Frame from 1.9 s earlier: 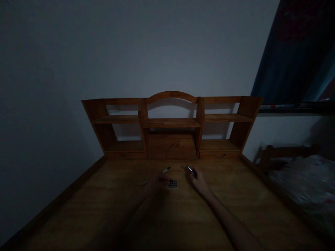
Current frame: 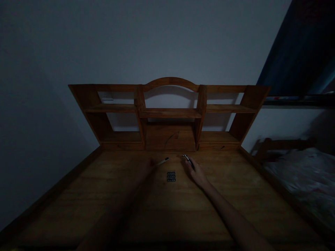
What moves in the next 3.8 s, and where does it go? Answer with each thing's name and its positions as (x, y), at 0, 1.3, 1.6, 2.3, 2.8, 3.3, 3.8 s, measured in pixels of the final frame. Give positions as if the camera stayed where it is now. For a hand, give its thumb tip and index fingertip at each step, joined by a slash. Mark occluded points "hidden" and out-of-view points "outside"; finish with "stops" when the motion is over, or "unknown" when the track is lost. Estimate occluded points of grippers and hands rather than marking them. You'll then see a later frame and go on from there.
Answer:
right hand: (188, 162)/(185, 158) (187, 162)/(183, 163) stops

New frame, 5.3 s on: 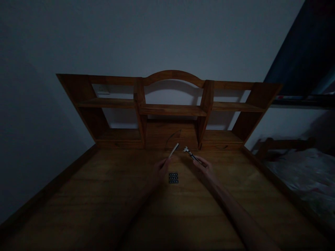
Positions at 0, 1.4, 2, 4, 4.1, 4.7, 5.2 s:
small white-handled brush: (173, 151) (177, 156) (175, 155) (172, 153) (172, 154) (180, 159) (176, 157)
silver and black razor: (192, 155) (192, 159) (192, 158) (189, 159) (188, 160) (185, 165) (182, 168)
left hand: (170, 160)/(174, 159) (172, 163)/(171, 172) (168, 160)/(171, 170) (166, 159)/(167, 170) (167, 159)/(168, 170) (174, 163)/(175, 165) (171, 163)/(170, 164)
right hand: (194, 162)/(192, 159) (196, 161)/(193, 161) (196, 160)/(192, 161) (194, 161)/(189, 163) (194, 161)/(189, 163) (189, 166)/(185, 164) (184, 174)/(185, 170)

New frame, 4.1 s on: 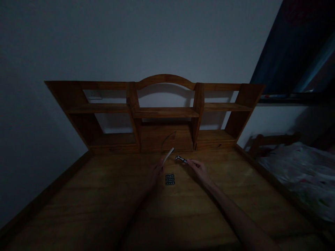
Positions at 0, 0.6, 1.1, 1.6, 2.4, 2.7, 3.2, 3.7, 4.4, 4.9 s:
small white-handled brush: (167, 155) (175, 160) stops
silver and black razor: (183, 160) (180, 166) (177, 169) (176, 171) (186, 159) (187, 159) (187, 157) (187, 159) stops
left hand: (162, 161)/(164, 172) (169, 164)/(171, 166) (166, 165)/(166, 165) (168, 166)/(168, 165) (168, 164)/(170, 166) (168, 165)/(170, 166) (168, 165)/(167, 173) stops
right hand: (189, 161)/(184, 163) (184, 167)/(180, 165) (180, 174)/(180, 170) (178, 177)/(180, 171) (191, 161)/(187, 165) (191, 160)/(187, 165) (192, 159)/(188, 164) (191, 160)/(187, 166) stops

